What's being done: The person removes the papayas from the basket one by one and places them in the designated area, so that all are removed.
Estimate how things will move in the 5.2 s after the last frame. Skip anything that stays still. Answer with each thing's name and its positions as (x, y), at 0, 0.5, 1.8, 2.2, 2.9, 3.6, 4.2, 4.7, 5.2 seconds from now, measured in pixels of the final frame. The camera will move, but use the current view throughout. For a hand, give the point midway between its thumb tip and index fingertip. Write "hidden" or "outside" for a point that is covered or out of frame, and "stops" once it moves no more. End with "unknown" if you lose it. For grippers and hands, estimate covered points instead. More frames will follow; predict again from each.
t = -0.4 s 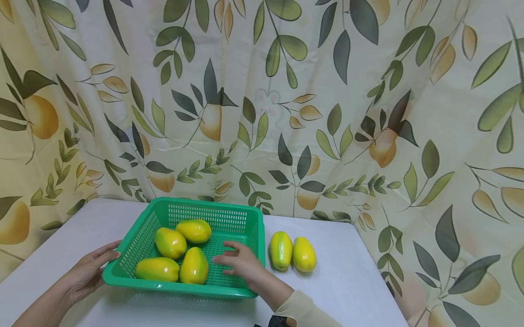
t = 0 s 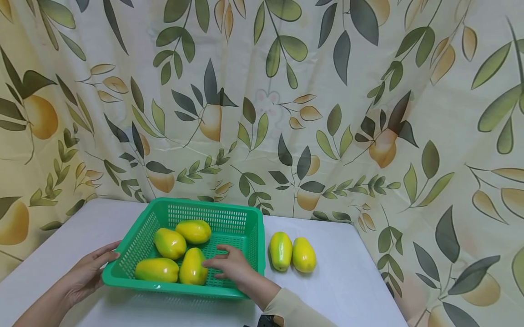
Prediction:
yellow-green papaya: (193, 267) (193, 267) (193, 268) (193, 268) (195, 267) (197, 264) (209, 255) (214, 251) (220, 247)
right hand: (219, 254) (214, 254) (211, 261) (209, 264) (210, 263) (212, 259) (224, 249) (228, 245) (235, 241)

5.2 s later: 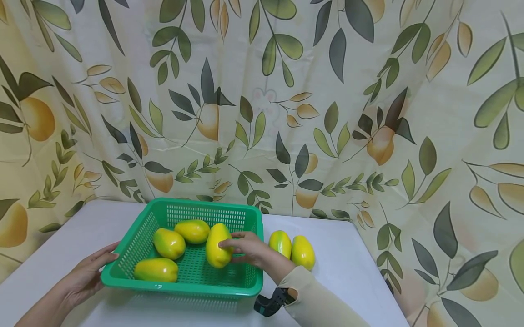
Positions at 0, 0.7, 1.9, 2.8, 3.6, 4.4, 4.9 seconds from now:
yellow-green papaya: (219, 246) (224, 242) (244, 235) (262, 234) (277, 234) (298, 236) (310, 234)
right hand: (234, 240) (240, 236) (258, 229) (275, 229) (290, 228) (310, 232) (322, 230)

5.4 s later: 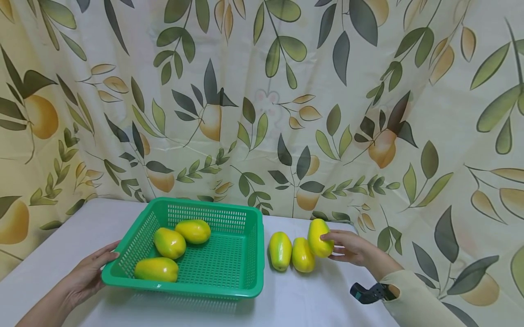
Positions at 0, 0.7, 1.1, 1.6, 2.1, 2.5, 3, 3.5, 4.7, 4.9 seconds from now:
yellow-green papaya: (320, 238) (326, 247) (326, 251) (328, 256) stops
right hand: (332, 236) (340, 245) (341, 250) (342, 255) (341, 257) (343, 255) (345, 251) (331, 228) (241, 206) (232, 211)

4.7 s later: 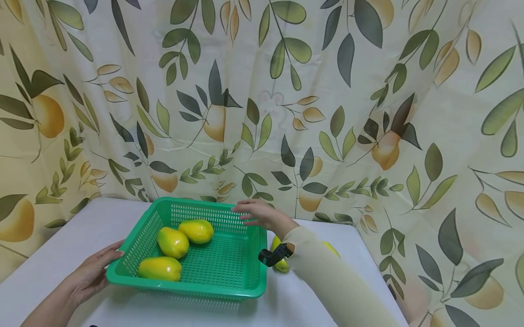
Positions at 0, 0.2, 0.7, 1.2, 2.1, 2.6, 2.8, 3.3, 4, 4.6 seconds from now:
yellow-green papaya: (196, 232) (196, 232) (196, 232) (196, 232) (195, 231) (195, 231) (196, 232) (197, 235) (199, 238) (211, 240)
right hand: (244, 207) (235, 211) (220, 217) (212, 219) (209, 226) (210, 226) (210, 227) (211, 230) (213, 236) (225, 238)

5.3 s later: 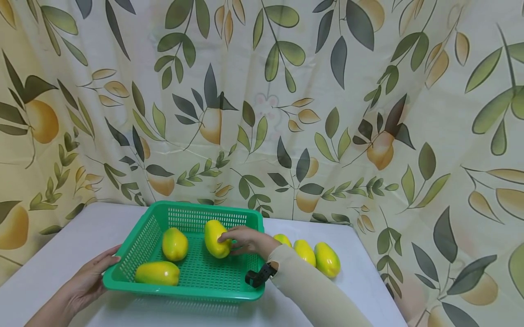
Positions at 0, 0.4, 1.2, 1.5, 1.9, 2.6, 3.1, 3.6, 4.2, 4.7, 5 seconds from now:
yellow-green papaya: (217, 239) (220, 239) (228, 245) (229, 248) (234, 250) (252, 259) (263, 263) (275, 269) (282, 279) (282, 290) (283, 295)
right hand: (231, 238) (232, 238) (243, 242) (245, 244) (252, 246) (269, 255) (279, 260) (291, 265) (298, 275) (299, 286) (301, 291)

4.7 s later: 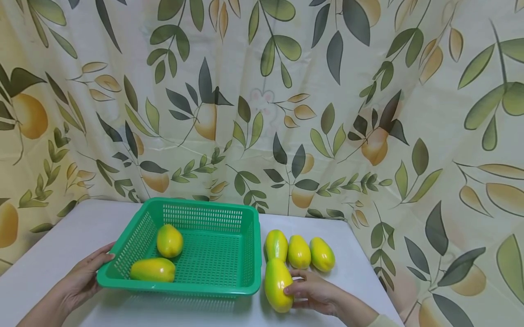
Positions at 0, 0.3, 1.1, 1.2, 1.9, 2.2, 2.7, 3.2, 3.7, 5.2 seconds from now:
yellow-green papaya: (278, 285) (280, 290) (283, 291) (283, 291) (287, 290) (291, 288) stops
right hand: (295, 281) (297, 286) (299, 290) (298, 290) (305, 287) (310, 285) (307, 259) (270, 236) (234, 223) (200, 223)

